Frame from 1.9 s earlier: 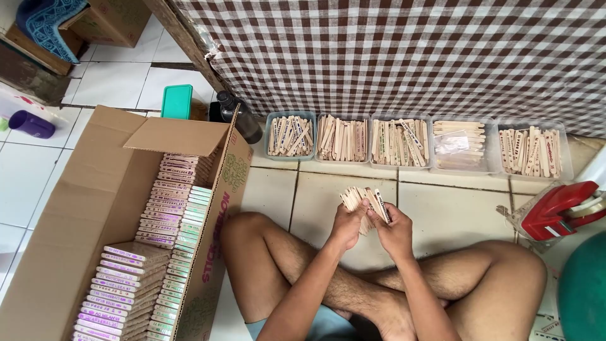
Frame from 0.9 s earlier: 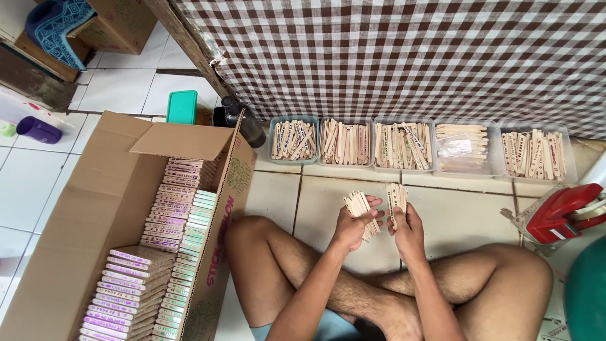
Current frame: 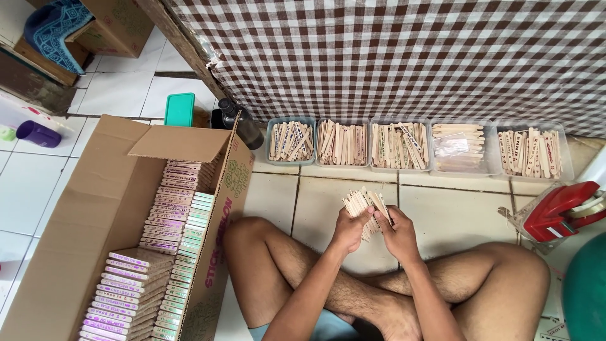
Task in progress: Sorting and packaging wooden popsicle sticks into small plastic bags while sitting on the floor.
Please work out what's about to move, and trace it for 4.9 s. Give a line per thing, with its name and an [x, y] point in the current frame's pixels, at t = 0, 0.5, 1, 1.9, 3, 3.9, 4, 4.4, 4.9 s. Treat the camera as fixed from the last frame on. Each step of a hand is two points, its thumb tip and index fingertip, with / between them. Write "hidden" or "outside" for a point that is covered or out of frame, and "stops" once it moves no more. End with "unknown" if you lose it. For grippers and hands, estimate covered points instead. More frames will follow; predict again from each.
right hand: [376, 210]/[374, 215] [380, 211]/[383, 207] [373, 207]/[371, 207] [368, 214]/[367, 212] [398, 205]/[389, 213] [377, 208]/[373, 212] [380, 208]/[374, 212] [369, 214]/[375, 210] [380, 213]/[383, 210]

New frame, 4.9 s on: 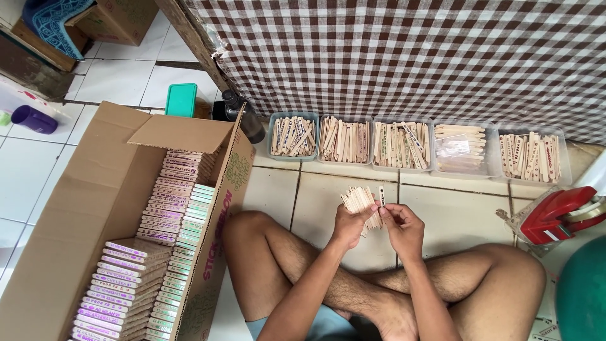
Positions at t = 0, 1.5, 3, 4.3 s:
bundle of wooden popsicle sticks: [361, 205] [367, 206] hidden [373, 204]
left hand: [377, 206]/[371, 196] [389, 211]/[385, 198] [416, 214]/[416, 211] [380, 197]/[376, 191]
right hand: [382, 210]/[384, 207] [367, 221]/[375, 209] [376, 188]/[384, 185] [374, 222]/[379, 212]

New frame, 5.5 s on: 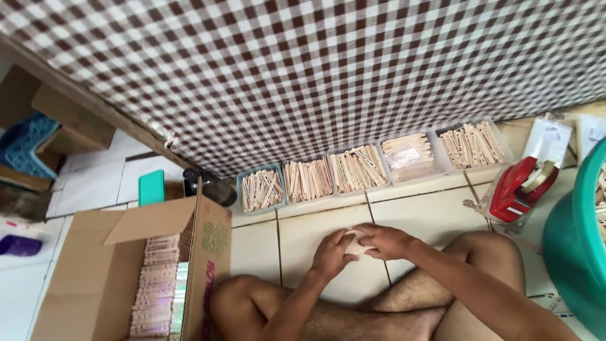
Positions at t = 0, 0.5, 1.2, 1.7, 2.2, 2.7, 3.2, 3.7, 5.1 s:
small clear plastic bag: [405, 157] [405, 157] [405, 158] [409, 156] [370, 177] [319, 239] [310, 231] [313, 236] [316, 233]
left hand: [358, 258]/[354, 234] [349, 241]/[348, 242] [386, 161]/[389, 162] [398, 149]/[397, 151] [360, 174]/[367, 170] [325, 252]/[315, 235] [327, 251]/[327, 236] [333, 252]/[334, 234] [336, 245]/[336, 235]
right hand: [363, 254]/[360, 244] [358, 248]/[350, 229] [358, 258]/[356, 246] [358, 258]/[360, 245] [362, 254]/[359, 242] [361, 253]/[357, 254] [361, 252]/[356, 255] [360, 252]/[358, 244] [362, 251]/[364, 242]

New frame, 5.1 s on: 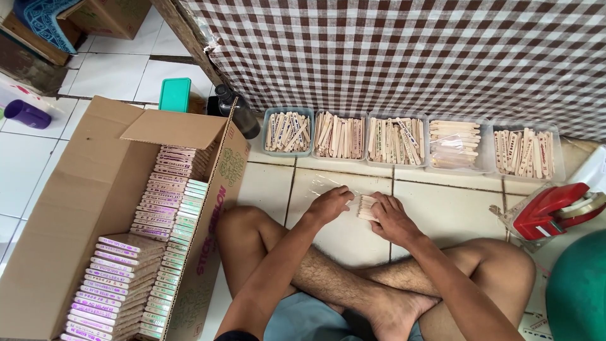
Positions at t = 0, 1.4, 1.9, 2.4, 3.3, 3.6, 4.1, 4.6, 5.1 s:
bundle of wooden popsicle sticks: [369, 207] [375, 195] [373, 195] [370, 199] [366, 203] [366, 206] [359, 208] [357, 209] [355, 212]
small clear plastic bag: [331, 192] [332, 199] [333, 200] [331, 197] [329, 197] [332, 202] [332, 209] stops
left hand: [348, 209]/[351, 200] [355, 218]/[357, 200] [356, 219]/[360, 204] [349, 206]/[351, 192] [352, 211]/[354, 190] [352, 205]/[356, 186] [343, 198]/[341, 196] stops
right hand: [371, 223]/[376, 215] [368, 206]/[375, 203] [368, 206]/[377, 204] [365, 209]/[376, 202] [363, 218]/[370, 206] [361, 219]/[367, 208] [358, 222]/[363, 210] [357, 224]/[361, 213] [356, 227]/[363, 214]

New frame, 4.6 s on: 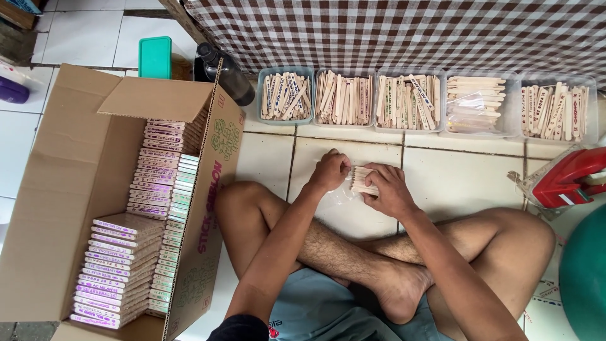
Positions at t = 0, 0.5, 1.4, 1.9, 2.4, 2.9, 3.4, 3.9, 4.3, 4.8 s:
bundle of wooden popsicle sticks: [365, 180] [363, 184] [364, 182] [364, 184] [363, 182] [375, 171] [370, 175] [369, 175] [366, 177] [365, 180]
small clear plastic bag: [337, 184] [338, 184] [321, 176] [322, 174] [328, 179] [321, 180] [327, 176] [326, 175] [326, 176] [334, 182]
left hand: [348, 170]/[348, 168] [349, 172]/[348, 166] [339, 196]/[342, 180] [342, 180]/[339, 179] [344, 175]/[342, 176] [349, 176]/[348, 174] [357, 185]/[357, 172] [349, 180]/[353, 167] [349, 181]/[346, 153] [350, 182]/[344, 165]
right hand: [365, 196]/[370, 185] [364, 199]/[371, 186] [360, 196]/[360, 185] [363, 197]/[360, 184] [361, 197]/[369, 189] [371, 185]/[382, 178] [365, 189]/[376, 181] [364, 189]/[372, 177] [364, 191]/[370, 179] [362, 195]/[370, 185]

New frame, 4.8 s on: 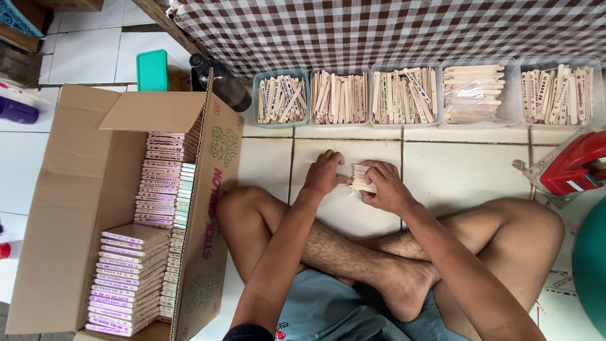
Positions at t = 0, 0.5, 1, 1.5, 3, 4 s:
small clear plastic bag: [333, 182] [335, 189] [331, 191] [336, 195] [335, 192] [337, 190]
left hand: [349, 181]/[342, 164] [342, 170]/[337, 167] [342, 175]/[338, 174] [339, 181]/[338, 167] [342, 173]/[341, 171] [340, 179]/[338, 168]

